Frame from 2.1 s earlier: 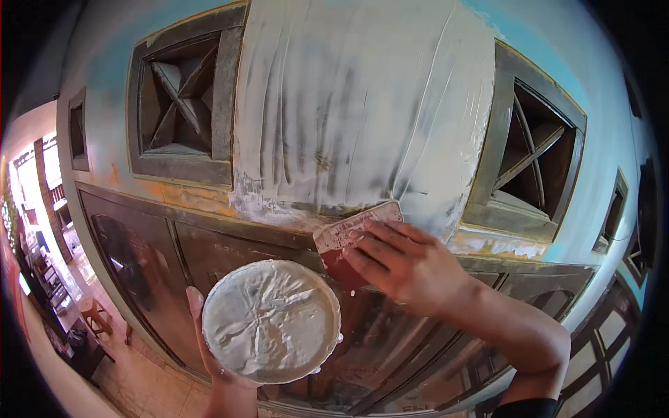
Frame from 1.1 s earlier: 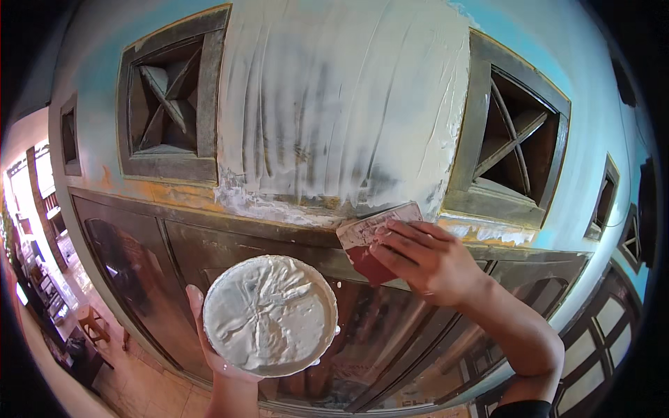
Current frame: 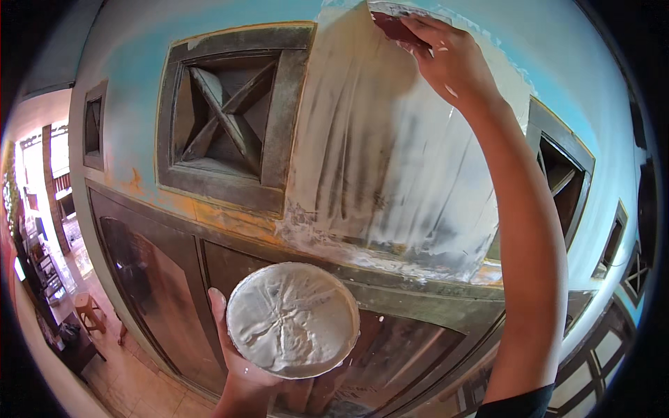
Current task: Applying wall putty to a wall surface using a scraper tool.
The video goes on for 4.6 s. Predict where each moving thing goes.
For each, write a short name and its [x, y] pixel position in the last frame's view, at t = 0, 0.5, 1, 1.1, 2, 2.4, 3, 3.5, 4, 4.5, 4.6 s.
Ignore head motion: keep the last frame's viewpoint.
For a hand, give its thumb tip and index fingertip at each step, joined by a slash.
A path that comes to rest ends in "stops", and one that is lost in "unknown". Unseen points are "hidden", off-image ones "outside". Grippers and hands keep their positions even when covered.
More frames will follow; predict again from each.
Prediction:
round container of white putty: [293, 320] [283, 311] [295, 315] [299, 316] [264, 324] [269, 322] [289, 334] [272, 331] [275, 329] [290, 339] [291, 339]
red plastic putty scraper: [406, 25] [406, 44] [405, 89] [402, 106] [415, 30] [410, 82] [381, 192] [462, 27] [446, 101] [409, 208] [412, 212]
left hand: [202, 295]/[273, 278] [205, 286]/[262, 274] [220, 286]/[278, 276] [226, 282]/[285, 274] [198, 290]/[250, 285] [200, 289]/[255, 279] [220, 294]/[278, 292] [208, 295]/[257, 291] [214, 295]/[268, 294] [224, 302]/[284, 299] [222, 301]/[283, 299]
right hand: [412, 40]/[405, 17] [405, 69]/[403, 38] [403, 120]/[406, 86] [404, 141]/[402, 104] [421, 51]/[418, 32] [411, 113]/[409, 80] [382, 229]/[377, 190] [472, 41]/[466, 20] [438, 133]/[437, 96] [414, 245]/[401, 206] [432, 240]/[417, 202]

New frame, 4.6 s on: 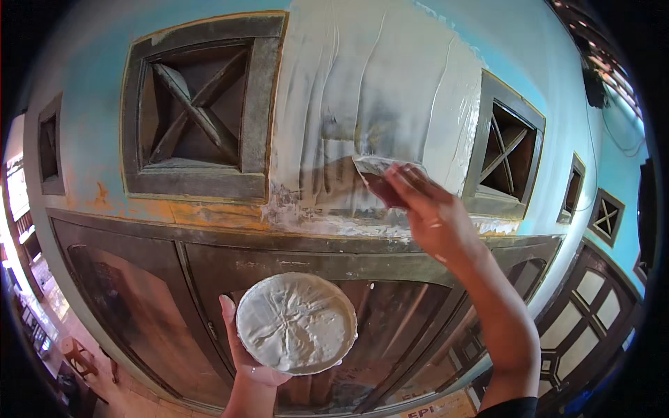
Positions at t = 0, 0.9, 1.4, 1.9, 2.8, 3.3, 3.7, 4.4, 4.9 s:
round container of white putty: [297, 323] [256, 325] [271, 331] [271, 330] [267, 326] [267, 319] [273, 323] [271, 330] [267, 328]
red plastic putty scraper: [387, 179] [348, 91] [342, 201] [376, 170] [395, 84] [386, 127] [378, 180] [367, 119] [335, 155]
left hand: [218, 302]/[280, 284] [182, 313]/[239, 292] [193, 315]/[249, 294] [200, 310]/[255, 293] [194, 309]/[247, 290] [195, 307]/[239, 283] [200, 305]/[248, 287] [201, 310]/[256, 293] [196, 315]/[244, 293]
right hand: [407, 201]/[390, 168] [343, 122]/[338, 86] [363, 215]/[341, 184] [383, 202]/[368, 170] [390, 106]/[387, 73] [382, 164]/[374, 128] [378, 220]/[367, 184] [378, 151]/[361, 119] [328, 195]/[320, 161]

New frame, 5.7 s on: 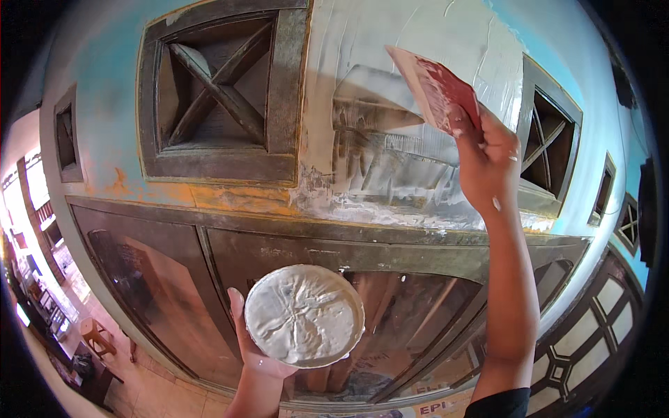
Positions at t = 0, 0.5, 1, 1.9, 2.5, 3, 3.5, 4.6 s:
round container of white putty: [304, 316] [303, 315] [304, 318] [306, 324] [299, 317] [296, 316] [293, 321] [326, 315]
red plastic putty scraper: [437, 92] [420, 83] [392, 98] [372, 179] [411, 59] [391, 124] [370, 190] [458, 26]
right hand: [446, 115]/[445, 90] [445, 116]/[442, 96] [391, 141]/[381, 108] [374, 224]/[360, 192] [422, 92]/[406, 61] [425, 154]/[406, 120] [386, 224]/[369, 194] [482, 59]/[467, 32]

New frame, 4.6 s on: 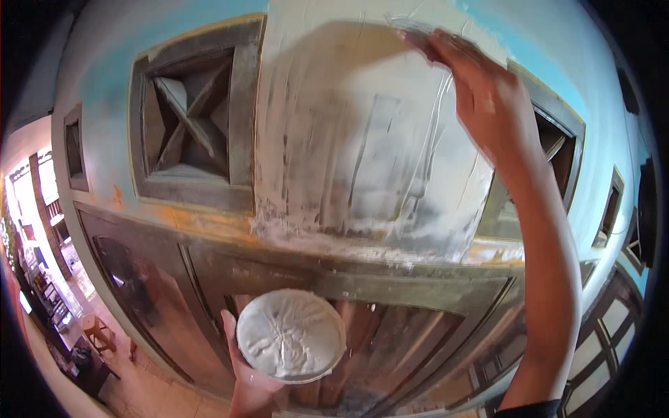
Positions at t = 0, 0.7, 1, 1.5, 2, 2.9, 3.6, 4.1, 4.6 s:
round container of white putty: [292, 335] [305, 342] [302, 351] [319, 354] [322, 352] [329, 347] [320, 346] [302, 335] [293, 332]
red plastic putty scraper: [423, 39] [399, 230] [449, 50] [408, 243] [429, 192] [447, 123] [450, 30] [404, 262] [455, 72]
left hand: [221, 313]/[276, 300] [239, 322]/[295, 305] [229, 334]/[285, 318] [248, 334]/[308, 320] unknown
right hand: [454, 73]/[434, 44] [419, 256]/[406, 226] [467, 73]/[448, 49] [424, 271]/[413, 241] [442, 227]/[429, 197] [448, 158]/[440, 124] [469, 58]/[446, 29] [419, 286]/[406, 257] [466, 107]/[447, 75]

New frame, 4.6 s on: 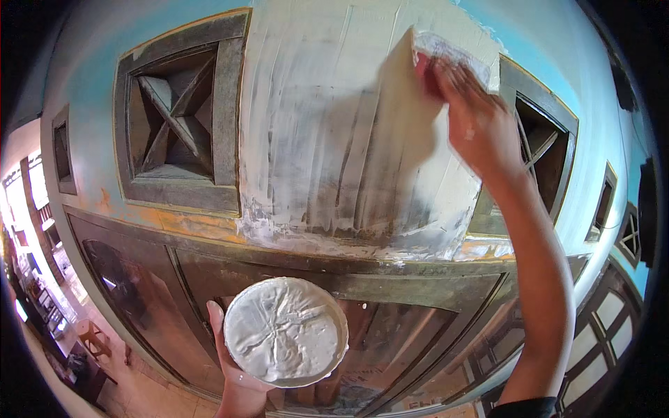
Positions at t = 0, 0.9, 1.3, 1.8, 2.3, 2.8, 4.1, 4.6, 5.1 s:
round container of white putty: [285, 331] [274, 332] [275, 332] [262, 331] [252, 321] [242, 326] [271, 328] [277, 341] [276, 336]
red plastic putty scraper: [447, 65] [412, 63] [371, 219] [370, 91] [374, 56] [319, 217] [442, 7] [386, 270] [363, 266]
left hand: [205, 304]/[264, 284] [199, 309]/[253, 289] [199, 311]/[254, 294] [185, 314]/[238, 291] [167, 297]/[217, 275] [162, 309]/[206, 284] [183, 302]/[227, 280] [199, 311]/[253, 298] [195, 305]/[244, 291]
right hand: [459, 101]/[440, 67] [435, 105]/[411, 71] [391, 252]/[370, 215] [388, 127]/[365, 94] [396, 94]/[371, 61] [335, 250]/[308, 217] [477, 50]/[452, 16] [407, 293]/[385, 273] [386, 25]/[359, 7]

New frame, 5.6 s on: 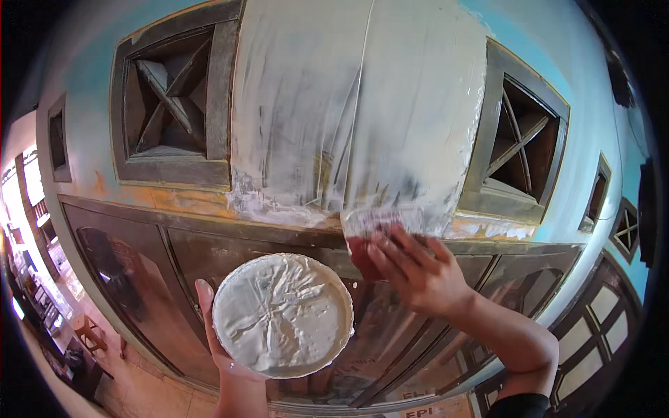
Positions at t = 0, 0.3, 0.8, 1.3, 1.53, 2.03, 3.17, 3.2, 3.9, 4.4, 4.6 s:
round container of white putty: [282, 316] [279, 301] [258, 296] [260, 296] [258, 294] [255, 295] [248, 302] [245, 301] [250, 333] [323, 370] [334, 372]
red plastic putty scraper: [383, 240] [407, 24] [366, 123] [423, 4] outside [365, 116] outside outside [387, 282] [370, 364] [372, 374]
left hand: [193, 289]/[251, 267] [193, 274]/[253, 251] [178, 270]/[234, 246] [181, 271]/[231, 248] [180, 273]/[230, 251] [174, 273]/[224, 251] [169, 283]/[219, 260] [168, 283]/[218, 260] [185, 306]/[234, 293] [281, 330]/[325, 333] [295, 332]/[339, 337]
right hand: [401, 263]/[380, 236] [459, 60]/[437, 35] [392, 159]/[368, 130] [455, 29]/[429, 5] [440, 6]/outside [403, 145]/[377, 117] [420, 8]/outside [411, 19]/outside [395, 306]/[393, 285] [380, 373]/[380, 363] [390, 383]/[382, 375]

